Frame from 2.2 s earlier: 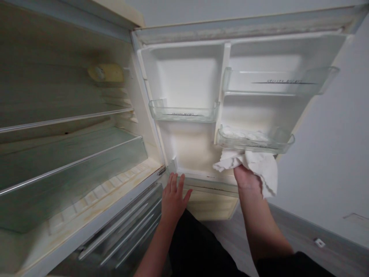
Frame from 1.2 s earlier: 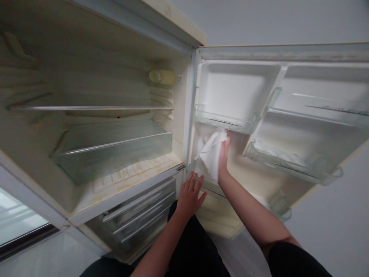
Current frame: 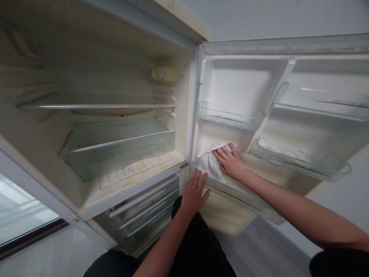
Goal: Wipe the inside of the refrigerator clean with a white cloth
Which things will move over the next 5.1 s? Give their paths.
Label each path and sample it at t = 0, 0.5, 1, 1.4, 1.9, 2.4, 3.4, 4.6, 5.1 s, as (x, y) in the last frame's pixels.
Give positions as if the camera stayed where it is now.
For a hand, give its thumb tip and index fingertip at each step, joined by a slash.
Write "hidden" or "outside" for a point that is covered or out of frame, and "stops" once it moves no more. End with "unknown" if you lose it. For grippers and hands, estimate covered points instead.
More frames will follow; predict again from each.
white cleaning cloth: (212, 160) (202, 150) (226, 172) (238, 171) (269, 178) (248, 186) (200, 164) (247, 190) (233, 189)
right hand: (220, 163)/(213, 151) (205, 156)/(201, 145) (232, 173)/(223, 168) (257, 172)/(243, 163) (284, 174)/(280, 168) (254, 188)/(253, 188) (199, 172)/(193, 174) (265, 196)/(262, 199) (235, 198)/(230, 198)

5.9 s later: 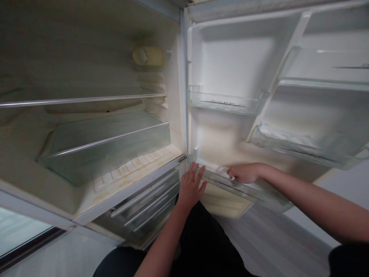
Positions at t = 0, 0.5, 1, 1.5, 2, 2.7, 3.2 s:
white cleaning cloth: (227, 174) (248, 173) (189, 169) (190, 161) (212, 174) (295, 185) (292, 188)
left hand: (205, 181)/(205, 167) (209, 180)/(208, 166) (192, 194)/(190, 183) (177, 182)/(176, 179) (202, 175)/(203, 165) (209, 174)/(209, 166) (210, 174)/(209, 165)
right hand: (234, 184)/(231, 188) (254, 173)/(251, 178) (189, 172)/(186, 165) (188, 168)/(186, 165) (218, 176)/(215, 171) (291, 192)/(302, 177) (287, 184)/(273, 176)

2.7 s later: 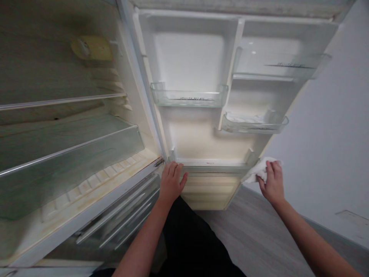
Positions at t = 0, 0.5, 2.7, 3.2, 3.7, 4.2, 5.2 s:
white cleaning cloth: (262, 170) (259, 173) (228, 176) (199, 199) (160, 229) (159, 230) (87, 249)
left hand: (186, 174)/(184, 165) (186, 173)/(184, 165) (188, 172)/(187, 161) (191, 195)/(191, 180) (131, 219)/(128, 215) (96, 227)/(96, 227) (52, 268)/outside
right hand: (259, 176)/(266, 162) (256, 170)/(245, 164) (232, 165)/(228, 158) unknown

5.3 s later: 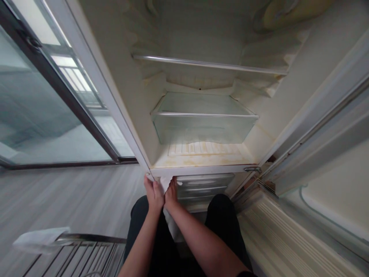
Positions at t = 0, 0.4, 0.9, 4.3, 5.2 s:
white cleaning cloth: (166, 184) (179, 186) (222, 180) hidden (183, 201)
shallow white freezer drawer: (200, 178) (200, 178) (200, 178) (201, 193) (201, 192)
left hand: (156, 182)/(147, 173) (159, 189)/(147, 179) (166, 188)/(143, 181) (161, 191)/(161, 194) (163, 201)/(165, 209)
right hand: (161, 188)/(166, 176) (179, 190)/(176, 178) (213, 175)/(216, 169) unknown

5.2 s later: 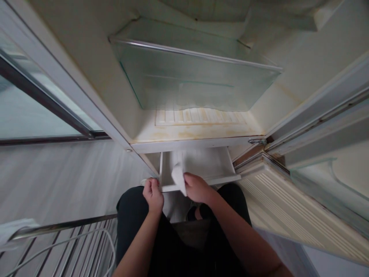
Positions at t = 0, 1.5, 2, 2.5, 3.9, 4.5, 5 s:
white cleaning cloth: (179, 178) (222, 174) (176, 182) (190, 180) hidden hidden hidden
right hand: (183, 184)/(180, 184) (220, 176)/(220, 175) (180, 186)/(179, 187) (193, 185)/(194, 187) unknown

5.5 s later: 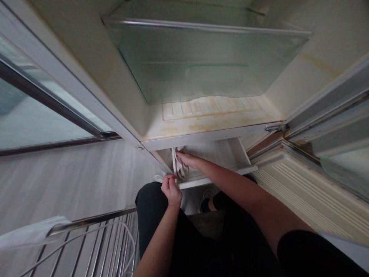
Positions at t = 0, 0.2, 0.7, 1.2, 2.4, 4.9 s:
white cleaning cloth: (180, 164) (181, 164) (181, 165) (175, 164) (177, 163) (227, 156)
right hand: (174, 151)/(171, 159) (174, 156)/(173, 167) (176, 157)/(175, 165) (178, 164)/(175, 164) (168, 171)/(170, 171) (238, 148)/(232, 150)

